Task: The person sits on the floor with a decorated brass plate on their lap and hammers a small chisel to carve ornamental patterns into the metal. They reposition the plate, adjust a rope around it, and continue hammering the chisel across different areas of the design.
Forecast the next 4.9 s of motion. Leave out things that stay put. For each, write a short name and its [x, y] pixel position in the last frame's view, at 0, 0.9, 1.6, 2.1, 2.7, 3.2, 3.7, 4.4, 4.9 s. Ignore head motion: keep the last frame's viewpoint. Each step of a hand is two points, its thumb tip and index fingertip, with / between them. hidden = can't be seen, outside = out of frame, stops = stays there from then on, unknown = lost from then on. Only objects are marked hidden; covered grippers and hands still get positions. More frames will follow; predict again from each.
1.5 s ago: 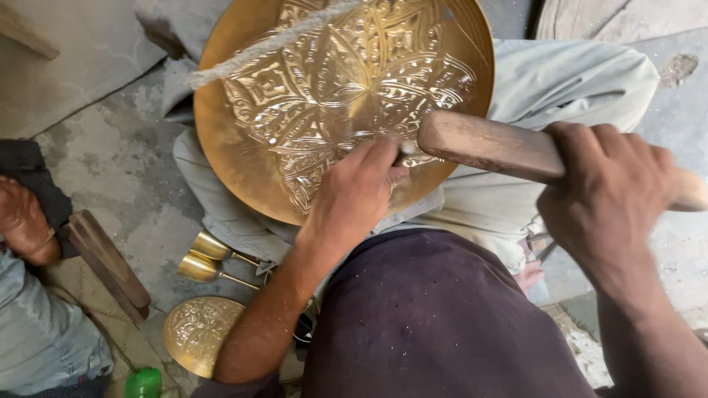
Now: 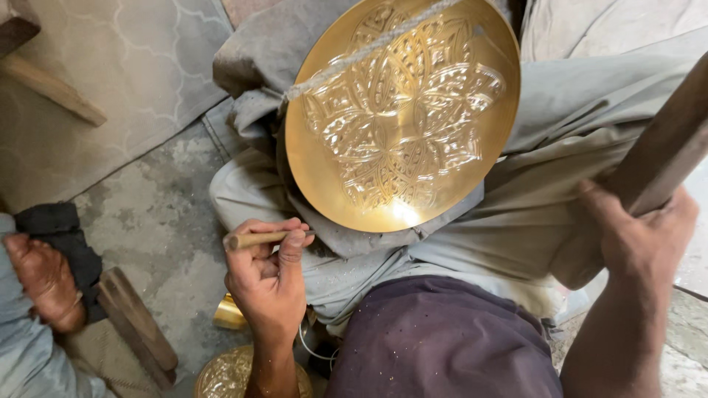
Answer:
wooden mallet stick: [647, 171] [597, 146] [588, 133] [572, 113] [581, 92] [577, 91] [545, 91] [550, 114] [566, 129]
small chisel: [265, 238] [432, 144] [454, 147] [445, 143] [431, 148] [427, 156] [419, 160] [420, 166] [423, 168]
left hand: [296, 230]/[275, 230] [448, 161]/[436, 132] [433, 165]/[453, 139] [449, 166]/[443, 141] [443, 168]/[426, 148] [443, 172]/[424, 156] [438, 172]/[416, 167] [438, 175]/[415, 171] [437, 178]/[416, 174]
right hand: [590, 190]/[600, 190] [562, 157]/[576, 155] [581, 144]/[597, 110] [580, 138]/[583, 100] [568, 111]/[548, 83] [565, 112]/[549, 75] [557, 110]/[551, 67] [571, 116]/[538, 84] [563, 133]/[541, 103]

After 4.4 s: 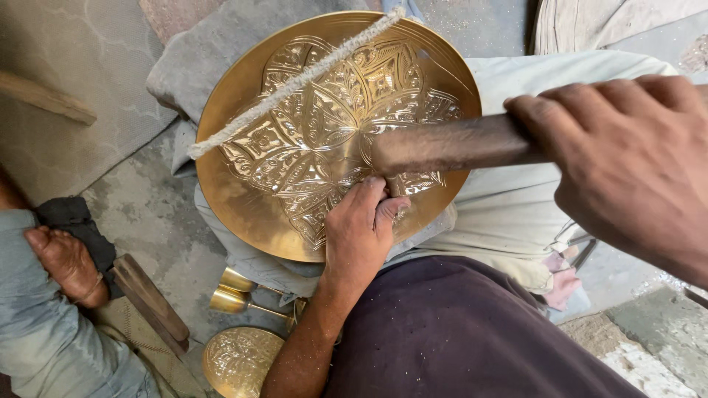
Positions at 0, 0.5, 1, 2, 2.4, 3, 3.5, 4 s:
wooden mallet stick: [542, 135] [563, 152] [561, 171] [564, 203] [588, 167] [563, 234] [538, 232] [534, 122]
small chisel: [393, 186] [396, 187] [401, 192] [416, 190] [423, 194] [424, 198] [429, 203] [323, 230]
left hand: [411, 197]/[387, 191] [410, 199]/[389, 193] [413, 203]/[401, 183] [415, 211]/[411, 186] [408, 209]/[421, 182] [416, 217]/[424, 191] [412, 216]/[424, 206] [342, 219]/[326, 220]
right hand: [567, 139]/[530, 97] [558, 156]/[535, 118] [565, 172]/[532, 136] [567, 205]/[549, 171] [553, 228]/[595, 191] [565, 245]/[561, 208] [551, 256]/[549, 217] [529, 174]/[547, 110]

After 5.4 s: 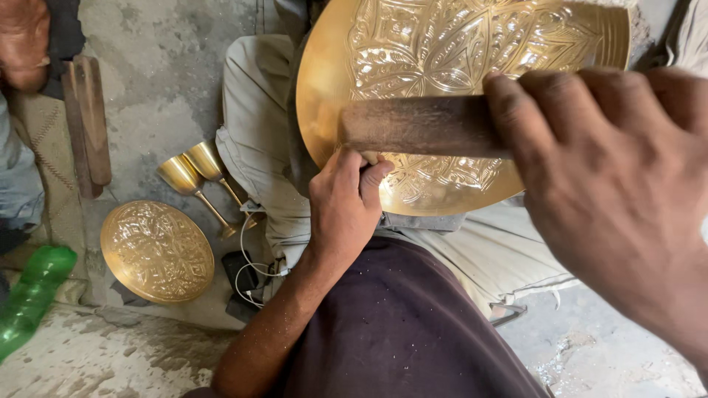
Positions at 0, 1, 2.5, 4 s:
wooden mallet stick: [531, 124] [544, 121] [535, 125] [477, 155]
left hand: [391, 160]/[369, 166] [396, 163]/[375, 162] [398, 174]/[372, 174] [401, 199]/[390, 196]
right hand: [529, 121]/[506, 58] [535, 120]/[516, 74] [517, 120]/[496, 81] [499, 140]/[470, 88]

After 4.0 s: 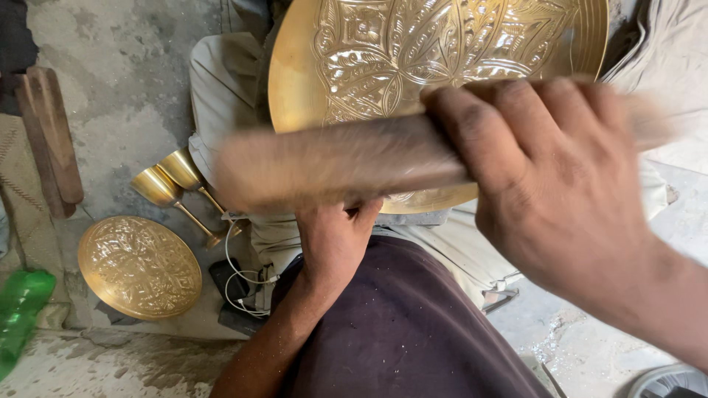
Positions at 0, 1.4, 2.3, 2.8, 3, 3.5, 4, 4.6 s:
large engraved brass plate: [435, 64] [435, 64] [435, 64] [427, 75] [380, 81] [374, 83] [373, 81] [379, 88]
wooden mallet stick: [442, 149] [607, 216] [414, 279] stops
small chisel: hidden [206, 183] [193, 227] [187, 211] [165, 205] hidden hidden outside
left hand: [381, 195]/[369, 193] [240, 167]/[206, 169] [222, 227]/[206, 213] [222, 213]/[202, 193] [194, 201]/[175, 182] [258, 57]/outside outside outside
right hand: [471, 129]/[436, 76] [563, 223]/[594, 216] [476, 249]/[494, 220] [536, 140]/[543, 118] [521, 72]/[539, 31] outside outside outside

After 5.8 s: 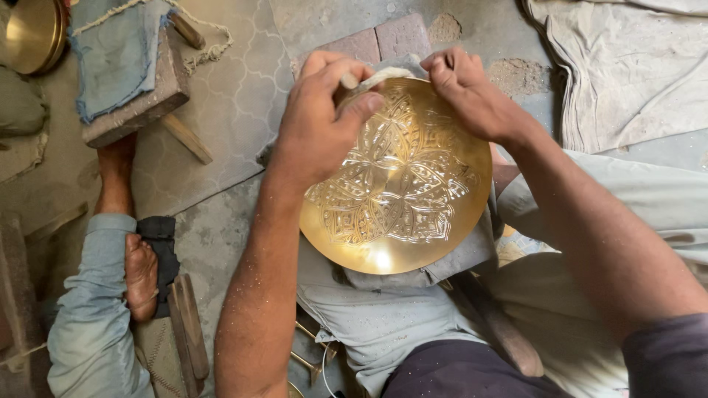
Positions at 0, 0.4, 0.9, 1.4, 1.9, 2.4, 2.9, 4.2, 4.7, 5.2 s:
small chisel: [347, 84] [289, 156] [287, 198] [290, 248] [283, 189] [284, 194] [285, 190] [318, 281] [491, 276] [457, 241]
white rope: [387, 74] [372, 118] stops
left hand: [377, 97]/[374, 86] [308, 148]/[299, 134] [293, 173]/[279, 149] [296, 219]/[265, 193] [299, 164]/[299, 165] [300, 169]/[301, 165] [300, 166]/[300, 160] [344, 279]/[329, 272] [465, 313]/[424, 289] [420, 283]/[396, 256]
right hand: [404, 35]/[401, 54] [431, 33]/[424, 61] [499, 107]/[485, 99] [439, 65]/[428, 41] [456, 57]/[455, 88] [439, 128]/[476, 64] [500, 132]/[504, 119] [468, 303]/[499, 286] [461, 278]/[444, 264] [442, 247]/[437, 233]

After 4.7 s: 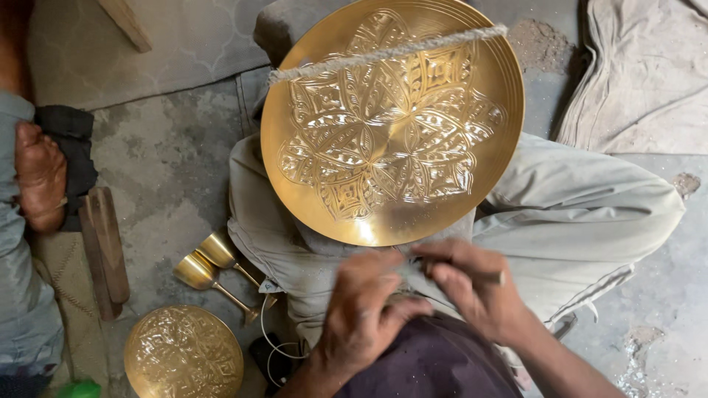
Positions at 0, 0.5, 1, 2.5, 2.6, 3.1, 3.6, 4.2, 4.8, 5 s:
large engraved brass plate: [392, 119] [399, 126] [401, 128] [393, 134] [394, 134] [387, 133] [381, 129] [378, 134] [383, 132] [385, 132]
small chisel: [465, 271] [438, 226] [440, 228] [447, 239] [447, 240] [495, 230] [503, 267] [457, 244] stops
left hand: [428, 303]/[395, 276] [384, 256]/[365, 224] [383, 265]/[364, 238] stops
right hand: [434, 267]/[417, 246] [419, 228]/[418, 211] [422, 227]/[418, 210] [430, 242]/[424, 229] [432, 243]/[424, 232] [473, 220]/[475, 213] [484, 252]/[491, 247] [442, 226]/[454, 225] [437, 231]/[450, 231] [438, 235]/[450, 234]

